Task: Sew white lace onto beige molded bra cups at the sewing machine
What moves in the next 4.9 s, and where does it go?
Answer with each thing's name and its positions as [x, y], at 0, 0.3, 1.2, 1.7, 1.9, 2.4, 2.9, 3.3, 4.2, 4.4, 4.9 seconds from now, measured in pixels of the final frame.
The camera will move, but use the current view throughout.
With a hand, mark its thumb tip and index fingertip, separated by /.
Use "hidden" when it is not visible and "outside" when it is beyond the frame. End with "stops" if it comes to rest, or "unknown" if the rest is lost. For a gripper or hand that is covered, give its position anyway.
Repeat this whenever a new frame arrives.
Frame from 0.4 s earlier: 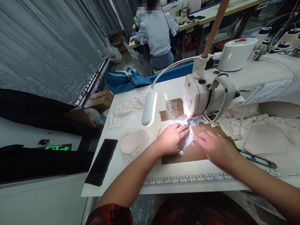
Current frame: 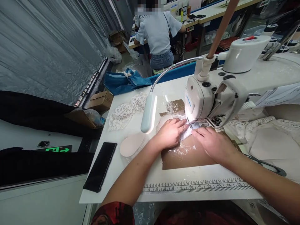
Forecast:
beige bra cup with white lace: [174, 129] [173, 128] [173, 125] [173, 124] [173, 126] [180, 144] [181, 145] [179, 140] [180, 139] [179, 137] [177, 132]
left hand: [180, 136]/[188, 126] [183, 137]/[191, 132] [181, 135]/[189, 128] [181, 132]/[188, 126] [181, 132]/[184, 124] [191, 140]/[188, 134] [192, 141]/[191, 133] [189, 139]/[190, 131] [191, 142]/[191, 132] [190, 139]/[191, 132] [189, 137]/[191, 129]

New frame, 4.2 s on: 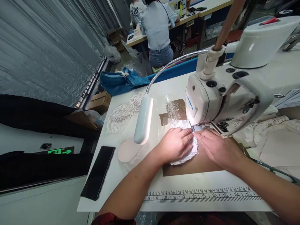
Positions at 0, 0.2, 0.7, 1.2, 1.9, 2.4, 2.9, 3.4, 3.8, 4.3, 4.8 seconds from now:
beige bra cup with white lace: [181, 142] [181, 141] [178, 135] [177, 133] [177, 134] [178, 133] [180, 132] [180, 132] [179, 132] [177, 130] [177, 128]
left hand: [194, 146]/[193, 135] [192, 143]/[194, 134] [191, 140]/[193, 131] [194, 148]/[194, 136] [190, 147]/[193, 139] [193, 147]/[194, 134] [193, 144]/[189, 141] [192, 144]/[188, 143] [190, 145]/[192, 143] [194, 143]/[192, 139] [193, 140]/[192, 135]

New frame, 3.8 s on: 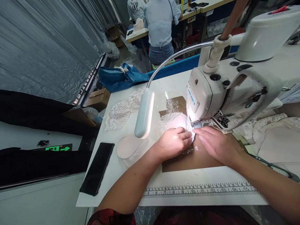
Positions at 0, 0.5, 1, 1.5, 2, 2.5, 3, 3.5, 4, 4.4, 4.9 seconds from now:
beige bra cup with white lace: [179, 129] [177, 126] [177, 125] [174, 121] [164, 121] [161, 115] stops
beige bra cup with white lace: [129, 148] [129, 148] [129, 148] [129, 148] [129, 148] [165, 158] [198, 163] [191, 154] [188, 148] [184, 148] [182, 146]
left hand: [190, 142]/[191, 140] [193, 139]/[192, 136] [192, 137]/[192, 132] [184, 128]/[184, 122] [168, 124]/[161, 112] [157, 171]/[163, 161] [204, 169]/[197, 148] [196, 155]/[193, 132] [192, 150]/[192, 127] [194, 150]/[194, 133] [196, 150]/[191, 141]
right hand: [204, 136]/[194, 131] [206, 135]/[194, 131] [206, 137]/[194, 134] [205, 135]/[192, 131] [201, 140]/[191, 135] [202, 138]/[194, 133] [206, 143]/[201, 145] [202, 138]/[195, 134] [202, 135]/[195, 129] [206, 134]/[196, 132] [206, 136]/[195, 135]

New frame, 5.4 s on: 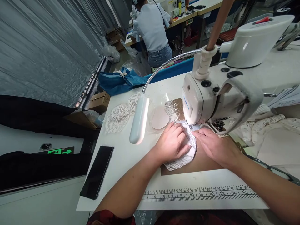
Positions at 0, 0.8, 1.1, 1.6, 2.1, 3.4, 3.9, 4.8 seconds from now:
beige bra cup with white lace: [179, 146] [178, 142] [178, 140] [178, 135] [177, 133] [176, 133] [176, 132] [176, 130]
left hand: [190, 146]/[186, 139] [187, 142]/[193, 135] [187, 141]/[192, 135] [186, 139]/[191, 132] [188, 146]/[188, 127] [185, 143]/[190, 138] [188, 145]/[191, 135] [186, 148]/[192, 145]
right hand: [206, 138]/[193, 133] [202, 138]/[192, 132] [202, 138]/[192, 132] [202, 139]/[191, 134] [203, 138]/[192, 133] [205, 141]/[192, 138] [208, 140]/[193, 135] [206, 150]/[195, 150]

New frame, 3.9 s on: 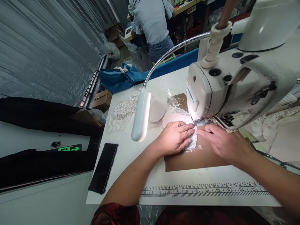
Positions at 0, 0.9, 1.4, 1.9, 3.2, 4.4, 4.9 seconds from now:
beige bra cup with white lace: [180, 128] [179, 126] [179, 125] [179, 125] [177, 121] [185, 139] [184, 139]
left hand: [193, 141]/[195, 131] [190, 145]/[196, 141] [192, 146]/[198, 141] [192, 145]/[199, 141] [190, 135]/[195, 130] [196, 143]/[193, 135] [197, 146]/[197, 132]
right hand: [214, 136]/[198, 131] [211, 146]/[200, 146] [210, 146]/[201, 147] [212, 143]/[201, 144] [213, 134]/[198, 130] [214, 137]/[204, 134] [212, 146]/[208, 148]

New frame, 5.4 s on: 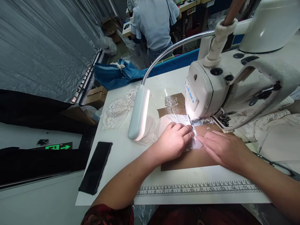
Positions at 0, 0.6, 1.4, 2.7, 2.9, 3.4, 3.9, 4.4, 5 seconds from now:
beige bra cup with white lace: [178, 132] [174, 123] [171, 120] [180, 164] [181, 166] [184, 169] [188, 165] [189, 161] [193, 161]
black thread snips: [273, 164] [273, 164] [273, 164] [210, 147] [204, 143] [202, 142] [211, 152] [206, 142] [202, 136]
left hand: [188, 140]/[194, 134] [181, 131]/[189, 125] [183, 128]/[182, 117] [182, 149]/[181, 145] [184, 153]/[188, 146] [189, 155]/[191, 151] [178, 152]/[178, 153] [175, 149]/[179, 137] [177, 147]/[180, 126]
right hand: [207, 143]/[197, 139] [204, 135]/[192, 128] [206, 137]/[196, 129] [214, 153]/[198, 141] [196, 149]/[186, 140] [193, 145]/[189, 142] [199, 155]/[199, 156] [199, 147]/[202, 149] [193, 142]/[191, 130]

